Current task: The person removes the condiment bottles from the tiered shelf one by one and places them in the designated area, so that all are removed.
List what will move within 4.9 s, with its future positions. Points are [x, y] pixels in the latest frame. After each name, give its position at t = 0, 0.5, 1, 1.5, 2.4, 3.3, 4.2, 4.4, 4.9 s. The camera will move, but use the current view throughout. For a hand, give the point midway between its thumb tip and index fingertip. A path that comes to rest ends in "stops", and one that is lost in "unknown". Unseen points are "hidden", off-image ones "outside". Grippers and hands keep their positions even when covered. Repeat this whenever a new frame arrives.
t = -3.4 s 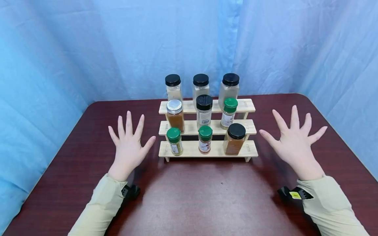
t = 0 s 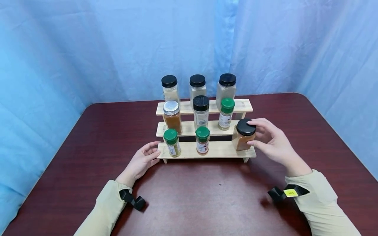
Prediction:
square jar of brown spice with black lid: [243, 135] [258, 126] [269, 120] [268, 121] [263, 118] [261, 115] stops
right hand: [249, 132] [265, 124] [276, 116] [272, 116] [267, 113] [267, 112] [272, 105] [269, 109] [258, 119]

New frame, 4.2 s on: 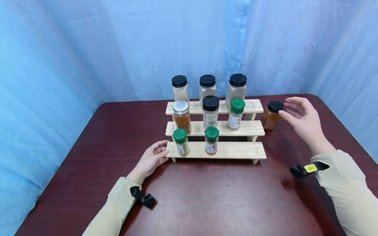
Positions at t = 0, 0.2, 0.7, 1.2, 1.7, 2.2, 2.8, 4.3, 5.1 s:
green-capped bottle of red spice: [211, 140] [211, 140] [211, 140] [211, 140] [211, 140] [211, 140] [211, 140] [212, 142] [218, 136]
right hand: [283, 106] [281, 110] [269, 120] [249, 127] [229, 135] [219, 139] [215, 141] [216, 139] [224, 134]

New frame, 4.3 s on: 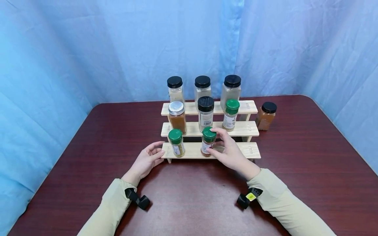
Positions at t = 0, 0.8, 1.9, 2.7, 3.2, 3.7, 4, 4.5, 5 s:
green-capped bottle of red spice: [207, 142] [214, 137] [241, 138] [274, 137] [291, 133] [292, 121] [287, 118] stops
right hand: [212, 139] [219, 134] [245, 136] [279, 136] [297, 129] [296, 117] [291, 114] stops

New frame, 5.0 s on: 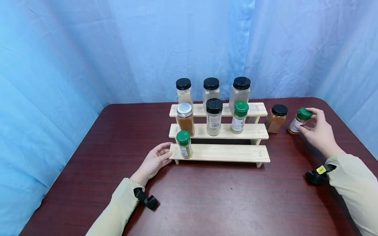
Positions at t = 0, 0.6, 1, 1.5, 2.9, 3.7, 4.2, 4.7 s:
right hand: [304, 117] [303, 117] [307, 114] [318, 114] [247, 140] [205, 145] [192, 147] [187, 149]

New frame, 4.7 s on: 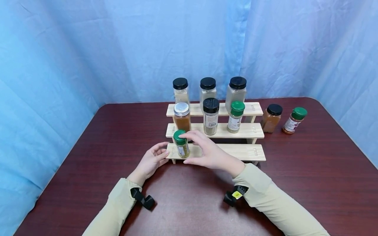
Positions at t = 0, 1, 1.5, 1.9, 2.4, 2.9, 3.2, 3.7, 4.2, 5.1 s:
green-capped bottle of yellowish spice: [181, 144] [181, 143] [182, 144] [184, 146] [193, 149] [205, 150] [213, 149] [225, 150] [245, 144] [274, 136]
right hand: [184, 148] [184, 141] [184, 143] [188, 144] [197, 147] [209, 149] [217, 148] [230, 149] [250, 142] [279, 134]

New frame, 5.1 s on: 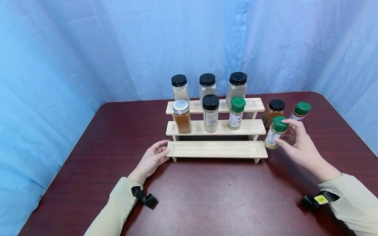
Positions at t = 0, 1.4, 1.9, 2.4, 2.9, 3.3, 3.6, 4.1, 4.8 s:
green-capped bottle of yellowish spice: [276, 132] [320, 121] [318, 118] stops
right hand: [281, 130] [325, 116] [324, 114] [323, 112] [323, 112] [325, 111] [331, 106] [331, 102] [295, 103]

